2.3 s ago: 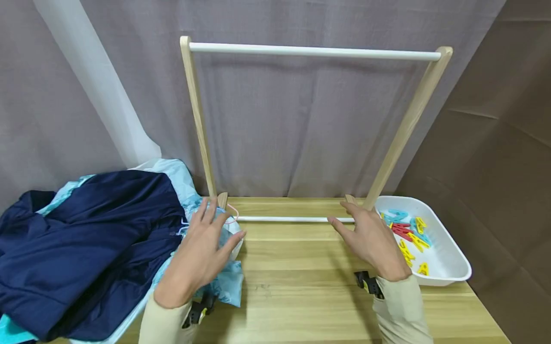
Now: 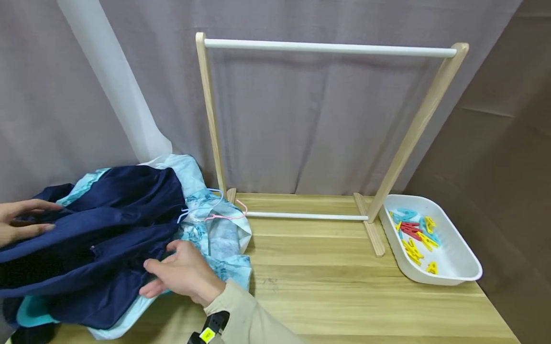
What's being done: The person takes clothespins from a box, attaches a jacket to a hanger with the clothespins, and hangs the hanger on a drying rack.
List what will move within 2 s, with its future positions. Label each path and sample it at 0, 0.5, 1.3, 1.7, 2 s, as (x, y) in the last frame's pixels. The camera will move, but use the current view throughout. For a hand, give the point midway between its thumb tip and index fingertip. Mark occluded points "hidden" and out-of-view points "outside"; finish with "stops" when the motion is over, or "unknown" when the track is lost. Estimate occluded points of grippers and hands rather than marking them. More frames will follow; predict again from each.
navy blue jacket: (99, 244) (98, 246) (114, 246) (94, 234) (96, 207)
light blue wire hanger: (188, 212) (184, 205) (180, 191) (137, 166) (133, 130)
right hand: (164, 252) (161, 250) (170, 238) (150, 219) (155, 187)

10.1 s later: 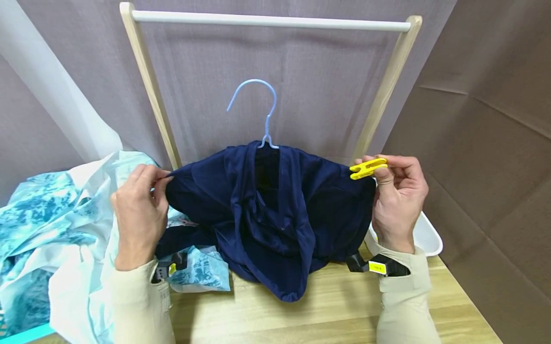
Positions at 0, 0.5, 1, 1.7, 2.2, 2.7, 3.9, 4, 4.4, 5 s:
navy blue jacket: (271, 212) (274, 216) (274, 214) (275, 203) (270, 200) (268, 200) (263, 204) stops
light blue wire hanger: (267, 136) (272, 139) (272, 137) (265, 125) (257, 120) (255, 120) (247, 123) stops
yellow clothespin: (368, 168) (359, 168) (350, 161) (343, 144) (336, 137) (332, 137) (323, 140) stops
left hand: (179, 174) (182, 176) (182, 176) (178, 172) (170, 173) (168, 174) (162, 178) stops
right hand: (386, 160) (371, 163) (362, 160) (392, 184) (378, 202) (373, 215) (366, 202) (367, 202) (377, 201) (371, 202)

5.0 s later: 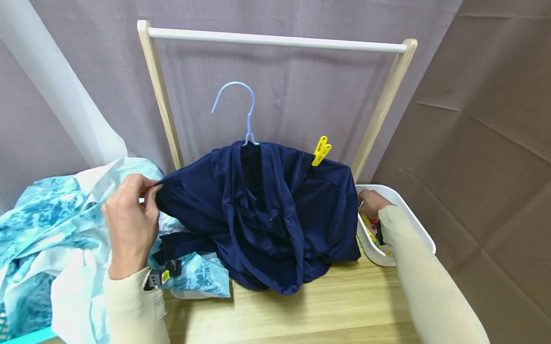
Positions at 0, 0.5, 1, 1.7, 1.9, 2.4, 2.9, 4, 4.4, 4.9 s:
navy blue jacket: (262, 210) (260, 209) (261, 210) (261, 211) (261, 210) (271, 212) (264, 215) (265, 218) (266, 213) (263, 222)
light blue wire hanger: (250, 134) (250, 134) (250, 133) (251, 133) (252, 134) (267, 135) (270, 135) (273, 135) (264, 136) (269, 150)
yellow clothespin: (321, 151) (321, 151) (321, 151) (321, 151) (322, 151) (335, 154) (336, 153) (334, 156) (329, 156) (331, 180)
yellow clothespin: (390, 213) (390, 213) (390, 213) (391, 221) (391, 223) (367, 199) (255, 175) (184, 168) (176, 169) (181, 171)
left hand: (168, 184) (167, 183) (167, 183) (169, 184) (168, 182) (181, 181) (183, 181) (181, 181) (177, 181) (182, 180)
right hand: (367, 211) (375, 220) (396, 205) (399, 215) (394, 219) (374, 190) (264, 175) (207, 163) (351, 148) (339, 193)

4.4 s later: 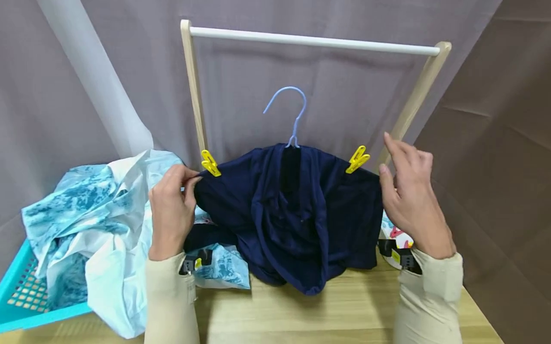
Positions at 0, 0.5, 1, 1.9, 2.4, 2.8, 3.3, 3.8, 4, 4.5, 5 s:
navy blue jacket: (291, 212) (288, 221) (308, 205) (291, 192) (286, 189) (267, 187) (243, 182) (243, 188) (243, 188) (239, 186) (243, 177)
light blue wire hanger: (294, 137) (299, 151) (333, 127) (310, 114) (334, 110) (283, 95) (241, 77) (236, 88) (236, 87) (240, 87) (242, 87)
yellow clothespin: (357, 160) (360, 184) (381, 186) (337, 187) (320, 177) (231, 138) (176, 123) (181, 133) (180, 133) (183, 131) (186, 132)
yellow clothespin: (210, 163) (216, 167) (275, 121) (281, 105) (322, 97) (321, 105) (298, 88) (294, 96) stops
left hand: (208, 176) (213, 175) (249, 179) (351, 252) (304, 227) (216, 178) (160, 165) (168, 169) (167, 168) (169, 166) (171, 167)
right hand: (382, 153) (365, 197) (382, 207) (333, 211) (305, 208) (302, 214) (302, 211) (290, 220) (284, 237) (266, 234) (291, 203)

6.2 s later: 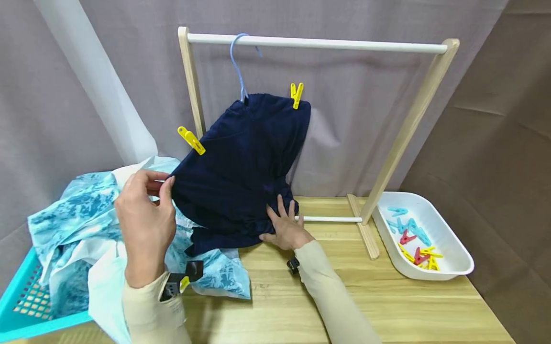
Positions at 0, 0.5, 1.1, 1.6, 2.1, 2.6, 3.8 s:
left hand: (178, 175) (181, 176) (181, 178) (181, 190) (207, 244) (194, 237) (175, 247)
right hand: (272, 219) (277, 210) (274, 202) (261, 223) (225, 251) (244, 272) (228, 237)

